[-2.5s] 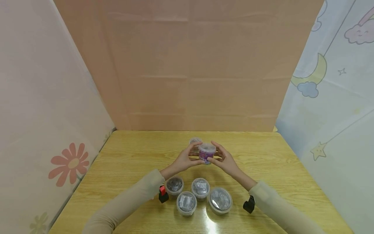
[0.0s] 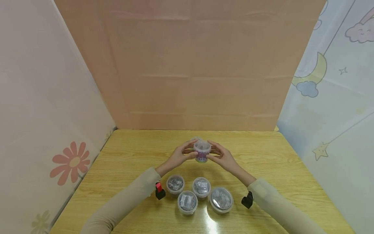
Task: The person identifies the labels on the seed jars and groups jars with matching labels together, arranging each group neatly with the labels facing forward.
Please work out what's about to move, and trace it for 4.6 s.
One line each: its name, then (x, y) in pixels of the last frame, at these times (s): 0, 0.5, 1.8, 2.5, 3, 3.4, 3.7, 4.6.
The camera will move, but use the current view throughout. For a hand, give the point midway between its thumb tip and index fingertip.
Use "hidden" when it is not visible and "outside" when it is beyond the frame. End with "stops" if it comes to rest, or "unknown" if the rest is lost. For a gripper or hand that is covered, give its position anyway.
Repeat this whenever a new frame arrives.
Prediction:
clear seed jar with purple label: (202, 151) (200, 151) (197, 154) (197, 156) stops
left hand: (199, 148) (197, 147) (195, 152) (195, 154) stops
right hand: (210, 149) (209, 148) (205, 152) (204, 155) stops

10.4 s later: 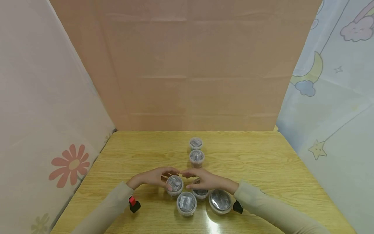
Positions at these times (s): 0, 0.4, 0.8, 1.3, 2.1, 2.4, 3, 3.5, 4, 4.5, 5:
clear seed jar with purple label: (175, 186) (175, 186) (175, 185) (176, 182) (177, 177) (179, 175) (182, 171) (185, 164) stops
left hand: (177, 183) (176, 188) (176, 188) (178, 184) (178, 179) (180, 175) (183, 169) (186, 163) (189, 163) stops
right hand: (186, 182) (186, 184) (185, 185) (185, 182) (184, 177) (185, 175) (189, 169) (192, 162) stops

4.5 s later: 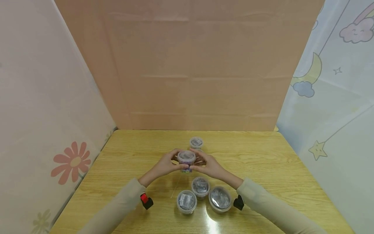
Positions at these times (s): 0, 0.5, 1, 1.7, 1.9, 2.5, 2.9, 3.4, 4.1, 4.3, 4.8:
left hand: (189, 161) (189, 161) (187, 161) (186, 159) (187, 159) (188, 159) (188, 160) (188, 157) (187, 156) (186, 156) (184, 154)
right hand: (193, 160) (193, 160) (195, 158) (194, 156) (194, 156) (195, 157) (194, 157) (194, 155) stops

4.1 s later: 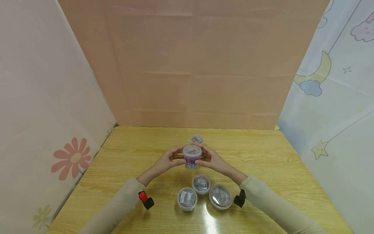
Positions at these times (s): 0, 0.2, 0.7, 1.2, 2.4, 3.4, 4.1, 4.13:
clear seed jar with purple label: (192, 157) (191, 156) (189, 154) (190, 154) (188, 151) (185, 151) stops
left hand: (188, 155) (188, 155) (186, 153) (187, 153) (185, 150) (182, 150) stops
right hand: (198, 154) (198, 153) (197, 151) (197, 151) (195, 149) (192, 150) stops

